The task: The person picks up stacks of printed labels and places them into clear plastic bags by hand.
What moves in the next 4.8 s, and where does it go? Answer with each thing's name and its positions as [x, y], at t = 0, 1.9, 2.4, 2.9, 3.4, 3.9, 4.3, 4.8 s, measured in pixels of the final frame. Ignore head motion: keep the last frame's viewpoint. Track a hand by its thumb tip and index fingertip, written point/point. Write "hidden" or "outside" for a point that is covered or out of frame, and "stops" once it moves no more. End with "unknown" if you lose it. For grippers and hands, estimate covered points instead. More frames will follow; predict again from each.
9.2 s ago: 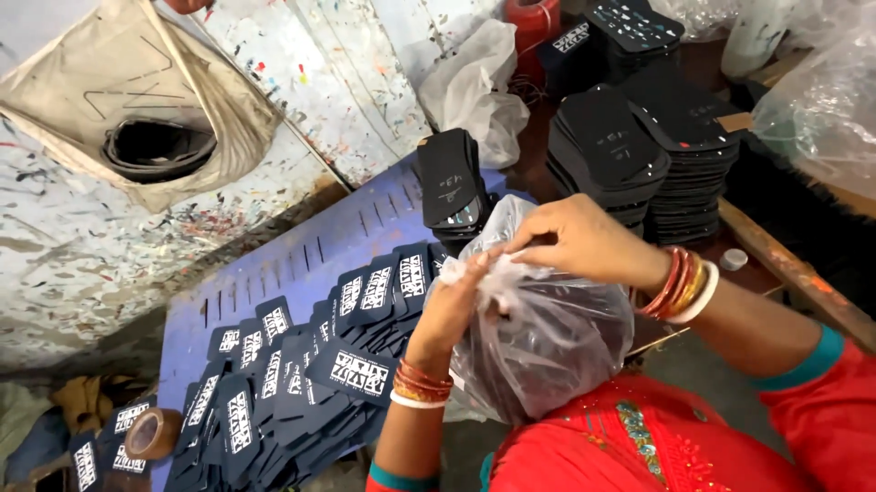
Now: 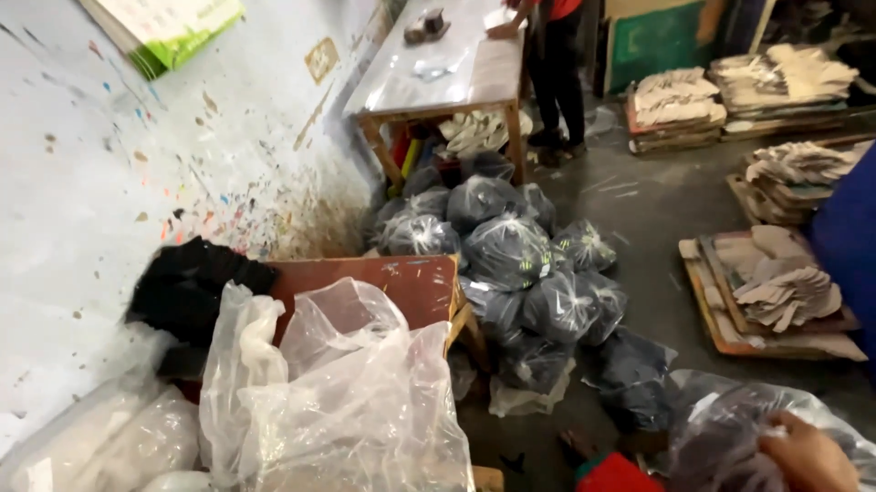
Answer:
empty clear plastic bag with white sticker: [353, 417] [353, 417] [353, 417] [353, 417] [353, 417] [348, 441] [350, 440] outside
right hand: [758, 436]/[768, 413] [585, 357]/[562, 357] outside outside outside outside outside unknown

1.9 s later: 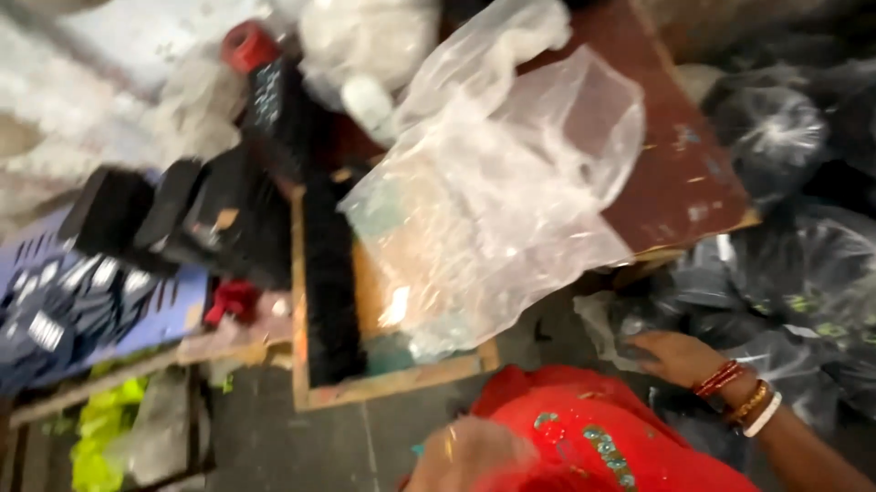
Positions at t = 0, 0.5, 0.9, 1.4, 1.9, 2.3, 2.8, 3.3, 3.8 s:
empty clear plastic bag with white sticker: [472, 230] [472, 230] [472, 230] [472, 230] [436, 200] [441, 200] [342, 255] [207, 328] [227, 329]
right hand: [641, 370]/[628, 344] [455, 356]/[444, 348] [405, 357]/[398, 348] [421, 338]/[415, 310] [433, 293]/[426, 277] [438, 293]/[436, 278] unknown

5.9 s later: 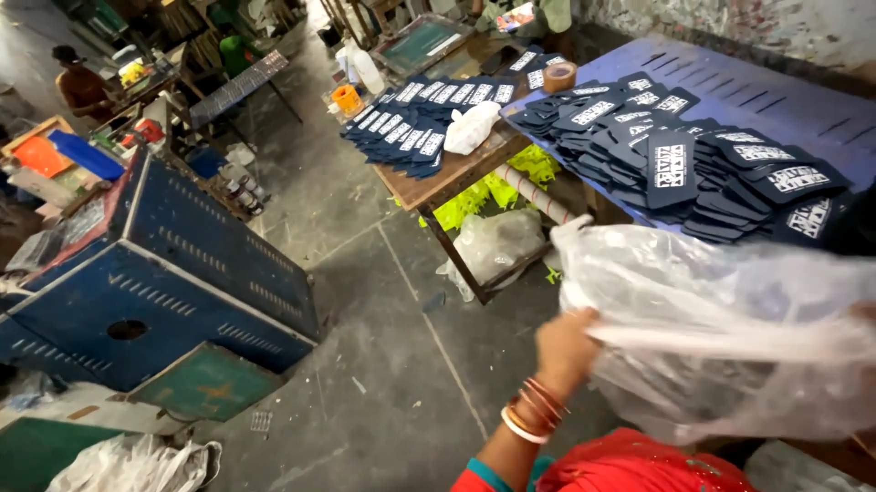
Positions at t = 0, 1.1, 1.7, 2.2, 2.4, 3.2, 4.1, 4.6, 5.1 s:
empty clear plastic bag with white sticker: [719, 328] outside [814, 345] outside outside stops
left hand: [597, 329]/[596, 316] [686, 334]/[698, 350] [720, 293]/[702, 284] outside outside outside outside outside outside
right hand: [816, 381]/[823, 346] outside outside outside outside outside outside outside outside

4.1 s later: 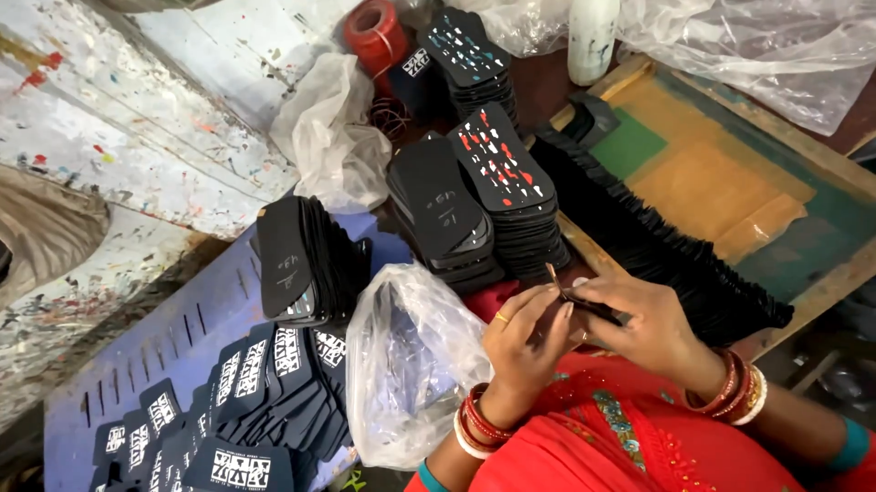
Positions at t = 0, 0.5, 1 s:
black fabric piece with brown tape tab: [591, 309] [593, 321] [622, 329]
left hand: [565, 306]/[551, 291] [521, 289]/[513, 286] [561, 314]/[555, 284]
right hand: [582, 317]/[582, 289] [603, 317]/[600, 301] [618, 308]/[606, 291]

